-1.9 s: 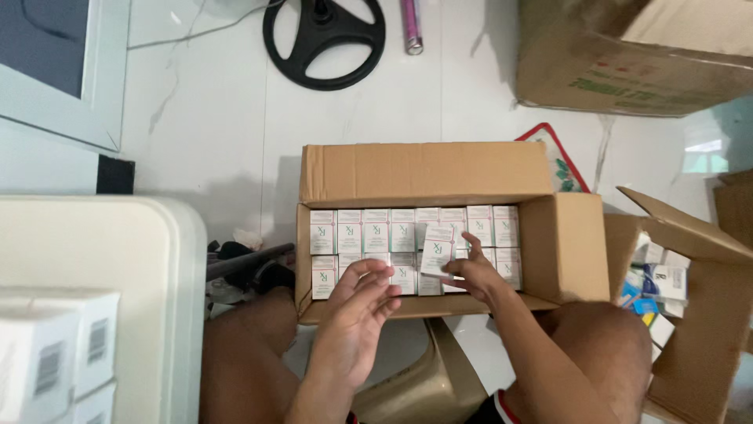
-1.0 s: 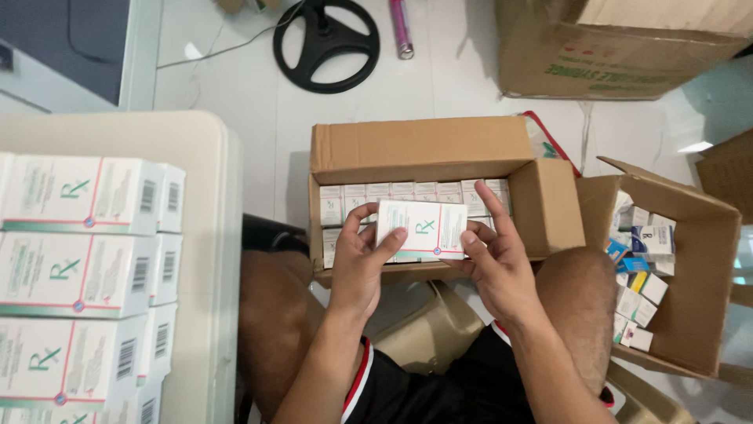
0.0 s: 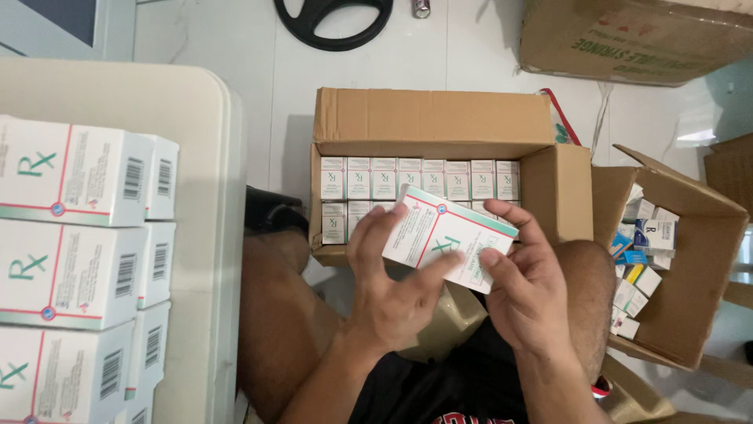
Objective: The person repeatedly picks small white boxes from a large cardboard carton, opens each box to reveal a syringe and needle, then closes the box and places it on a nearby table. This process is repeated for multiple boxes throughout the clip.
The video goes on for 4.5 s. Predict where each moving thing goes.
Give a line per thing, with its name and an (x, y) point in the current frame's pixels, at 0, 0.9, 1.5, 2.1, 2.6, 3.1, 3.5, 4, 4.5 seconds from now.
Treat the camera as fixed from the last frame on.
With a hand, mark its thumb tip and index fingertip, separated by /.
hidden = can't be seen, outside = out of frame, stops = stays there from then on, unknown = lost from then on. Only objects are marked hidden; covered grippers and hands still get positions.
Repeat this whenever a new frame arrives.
white Rx medicine box: (448, 239) (407, 243) (390, 231) (388, 232) (385, 230) (390, 229) (393, 232) stops
white plastic syringe tray: hidden hidden hidden (446, 226) (460, 232) (462, 227) (466, 231) (465, 221) (469, 221)
left hand: (448, 259)/(462, 248) (414, 239)/(383, 195) (376, 216)/(357, 199) (379, 213)/(359, 197) (375, 212)/(354, 197) (383, 215)/(358, 200) (386, 218)/(363, 203) stops
right hand: (489, 253)/(494, 206) (482, 255)/(482, 215) (432, 257)/(426, 237) (452, 243)/(438, 250) (478, 236)/(465, 241) (467, 238)/(475, 227) (466, 236)/(474, 229) (478, 241)/(480, 226) (471, 232)/(481, 218)

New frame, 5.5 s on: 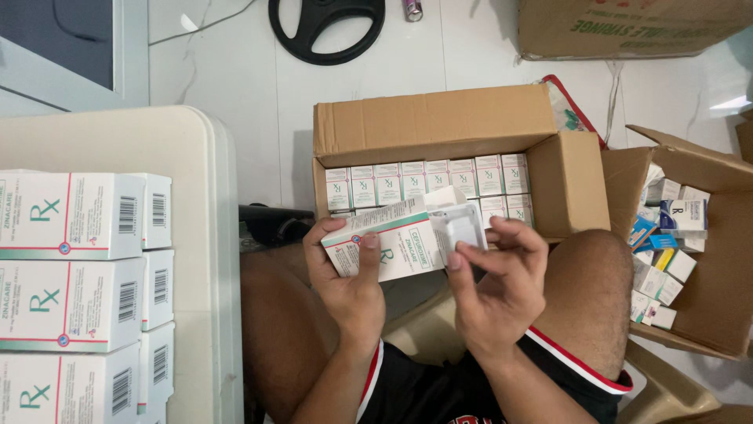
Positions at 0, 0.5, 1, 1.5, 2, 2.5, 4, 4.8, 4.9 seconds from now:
white Rx medicine box: (384, 241) (385, 243) (392, 247) (394, 246) (390, 235) (443, 215) outside stops
left hand: (371, 236)/(343, 225) (370, 232)/(351, 220) (375, 233)/(361, 217) (381, 238)/(357, 224) (379, 232)/(351, 217) (428, 302)/(393, 205) outside (285, 83)/(267, 18) (385, 105)/(378, 70)
right hand: (449, 253)/(465, 245) (437, 252)/(448, 236) (449, 265)/(457, 242) (455, 253)/(465, 251) (430, 262)/(443, 248) (483, 194)/(506, 151) outside (268, 76)/outside (386, 101)/(382, 67)

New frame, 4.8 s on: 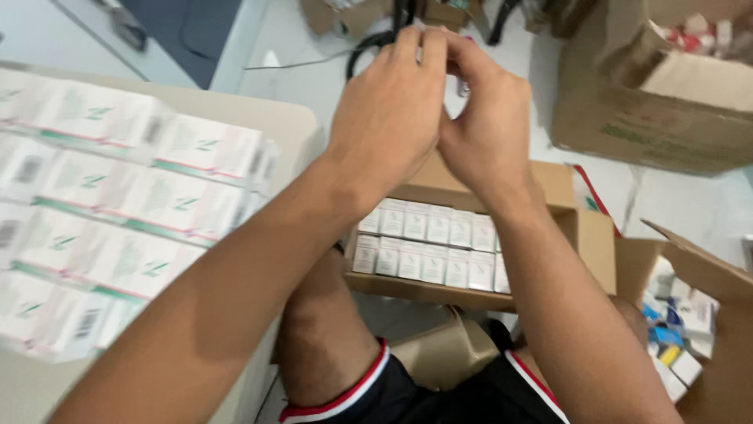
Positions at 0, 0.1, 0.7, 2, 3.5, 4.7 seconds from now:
white Rx medicine box: (456, 269) (456, 269) (465, 262) (482, 232) (470, 218) (466, 228)
left hand: (423, 99)/(429, 55) (474, 135)/(475, 108) (439, 196)/(439, 193) (480, 249)/(491, 204) (473, 235)/(477, 192) (492, 259)/(482, 203)
right hand: (424, 90)/(432, 38) (480, 130)/(483, 106) (462, 245)/(465, 241) (499, 237)/(497, 214) (502, 235)/(504, 225) (489, 248)/(498, 210)

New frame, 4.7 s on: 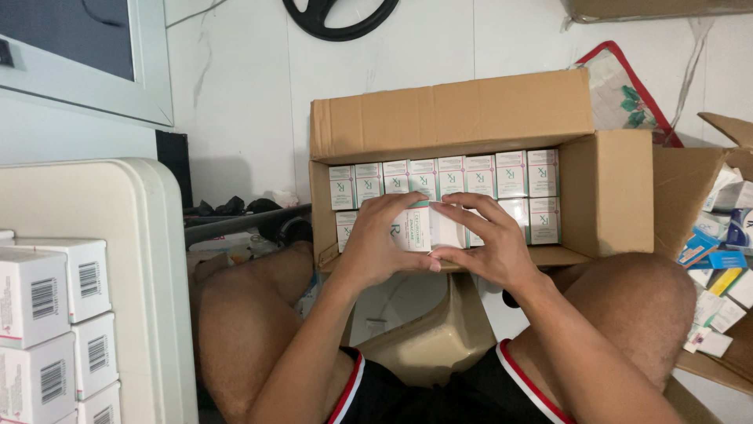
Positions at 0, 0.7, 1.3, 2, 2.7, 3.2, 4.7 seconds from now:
white Rx medicine box: (409, 230) (417, 236) (408, 229) (401, 236) (396, 275) (379, 282) (382, 285)
white plastic syringe tray: hidden hidden hidden hidden (438, 280) (444, 281) (475, 238)
left hand: (437, 273)/(421, 198) (432, 275)/(437, 196) (422, 263)/(416, 197) (420, 263)/(412, 201) (418, 303)/(422, 246) (405, 307)/(413, 253) (411, 281)/(427, 262)
right hand: (434, 258)/(438, 208) (433, 267)/(441, 205) (455, 234)/(455, 191) (448, 259)/(425, 226) (432, 281)/(440, 272) (443, 286)/(463, 277) (468, 242)/(468, 214)

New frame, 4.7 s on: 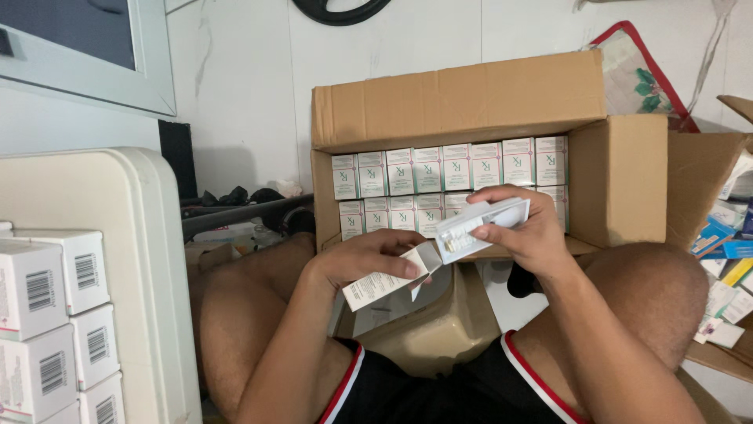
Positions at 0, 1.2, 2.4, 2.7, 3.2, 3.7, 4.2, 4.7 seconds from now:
white Rx medicine box: (386, 277) (409, 221) (421, 236) (430, 240) (427, 225) (422, 204) (432, 219) (437, 236)
white plastic syringe tray: (482, 228) (472, 227) (441, 249) (433, 248) (426, 229) hidden hidden hidden
left hand: (415, 273)/(432, 253) (432, 248)/(410, 197) (447, 253)/(421, 217) (451, 263)/(423, 220) (446, 244)/(403, 197) (421, 208)/(378, 182) (425, 210)/(418, 190) (429, 208)/(411, 183)
right hand: (474, 232)/(474, 203) (464, 227)/(477, 198) (440, 258)/(443, 228) (422, 265)/(443, 233) (460, 210)/(460, 189) (430, 225)/(452, 186) (441, 225)/(453, 183) (450, 205)/(470, 181)

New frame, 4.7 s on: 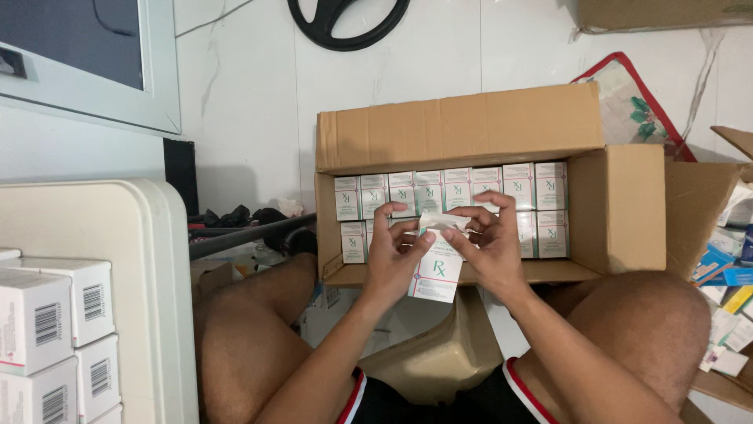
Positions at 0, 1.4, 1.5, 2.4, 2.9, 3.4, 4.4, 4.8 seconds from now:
white Rx medicine box: (438, 264) (422, 263) (419, 263) (428, 239) (430, 238) (427, 238) (427, 243) (433, 233)
left hand: (430, 236)/(412, 211) (405, 229)/(407, 228) (403, 224)/(406, 226) (407, 226)/(398, 233) (412, 225)/(405, 240) (414, 230)/(398, 232) (413, 230)/(411, 219) (453, 258)/(413, 199)
right hand: (450, 233)/(469, 209) (435, 256)/(430, 229) (435, 255)/(439, 226) (443, 242)/(447, 231) (443, 240)/(453, 233) (440, 244)/(455, 234) (439, 247)/(430, 231) (450, 239)/(452, 219)

